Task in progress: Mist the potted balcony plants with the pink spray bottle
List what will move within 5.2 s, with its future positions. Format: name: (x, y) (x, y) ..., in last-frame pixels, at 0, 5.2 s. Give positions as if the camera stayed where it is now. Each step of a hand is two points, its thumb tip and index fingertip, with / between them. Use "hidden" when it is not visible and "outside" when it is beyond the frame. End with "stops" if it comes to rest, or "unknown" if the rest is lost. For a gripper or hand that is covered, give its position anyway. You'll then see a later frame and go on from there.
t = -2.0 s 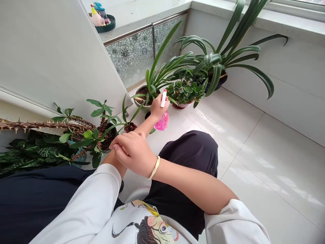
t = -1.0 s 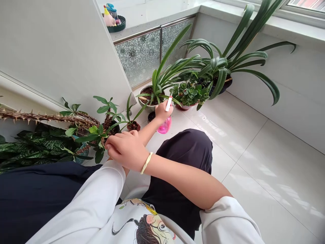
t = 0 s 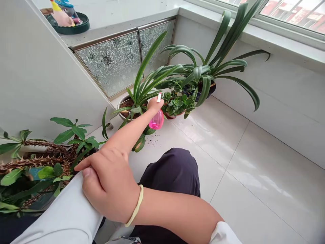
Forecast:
pink spray bottle: (157, 117) (142, 132)
left hand: (161, 102)/(161, 104) (150, 120)/(152, 116)

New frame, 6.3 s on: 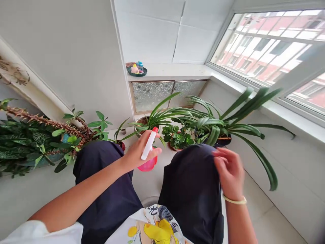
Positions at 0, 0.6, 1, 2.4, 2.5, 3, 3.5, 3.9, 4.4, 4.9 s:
pink spray bottle: (148, 156) (196, 141) (207, 140) (170, 172) (170, 173) (171, 166) (186, 156) (190, 158) (186, 152) (184, 133)
left hand: (159, 149)/(159, 138) (183, 129)/(185, 128) (191, 111)/(190, 109) (162, 148)/(158, 137) (162, 148)/(158, 137) (157, 144)/(162, 140) (153, 141)/(163, 140) (150, 142)/(160, 139) (151, 147)/(158, 145) (167, 159)/(175, 159)
right hand: (210, 159)/(212, 150) (203, 130)/(203, 124) (221, 129)/(225, 120) (165, 162)/(164, 163) (166, 161)/(165, 164) (171, 158)/(168, 155) (189, 142)/(187, 142) (194, 140)/(193, 141) (189, 137)/(186, 136) (183, 121)/(182, 120)

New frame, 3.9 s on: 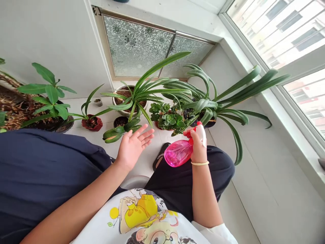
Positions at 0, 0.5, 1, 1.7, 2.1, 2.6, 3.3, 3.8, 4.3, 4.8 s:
pink spray bottle: (182, 150) (181, 146) (181, 120) (158, 141) (169, 137) (187, 135) (183, 144) (181, 145) (187, 140) (188, 142)
left hand: (133, 129)/(147, 125) (135, 135)/(145, 131) (154, 149)/(164, 148) (165, 156)/(178, 160) (164, 153)/(175, 157) (161, 153)/(173, 155) (156, 150)/(167, 151) (157, 152)/(168, 153) (156, 152)/(168, 154) (159, 153)/(166, 155)
right hand: (191, 130)/(189, 130) (188, 129)/(184, 126) (183, 105)/(181, 102) (156, 124)/(154, 122) (167, 117)/(168, 119) (190, 114)/(189, 114) (178, 130)/(177, 129) (175, 128)/(175, 129) (188, 122)/(188, 122) (186, 124)/(186, 125)

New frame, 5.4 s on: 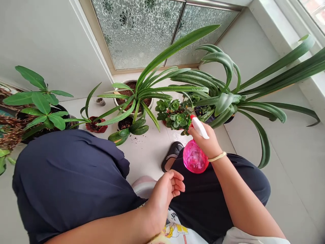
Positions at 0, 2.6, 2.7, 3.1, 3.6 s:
pink spray bottle: (196, 152) hidden (181, 125) (179, 128) (172, 126)
left hand: (173, 174)/(181, 179) (155, 98)/(157, 98) (158, 97)/(159, 97) (156, 98)/(157, 97) (156, 97)/(155, 97)

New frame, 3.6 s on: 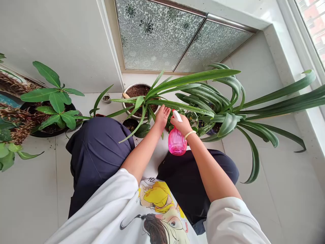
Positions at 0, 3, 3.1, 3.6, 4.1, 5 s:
pink spray bottle: (177, 138) (173, 135) (175, 136) (184, 143) stops
right hand: (172, 121)/(173, 121) (169, 115)/(168, 118) (172, 116)/(172, 119) (177, 123)/(178, 126) stops

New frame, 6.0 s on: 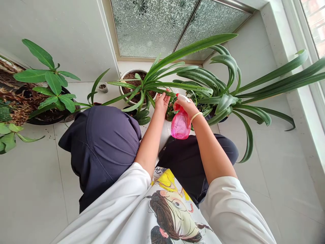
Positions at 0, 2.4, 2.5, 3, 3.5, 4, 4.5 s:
pink spray bottle: (181, 123) (177, 125) (182, 132) (184, 140) (184, 123) stops
right hand: (174, 102)/(176, 103) (174, 105)/(172, 109) (174, 112)/(173, 115) (175, 128)/(177, 129) (177, 108)/(180, 113) (177, 111)/(182, 113) (178, 113)/(180, 115)

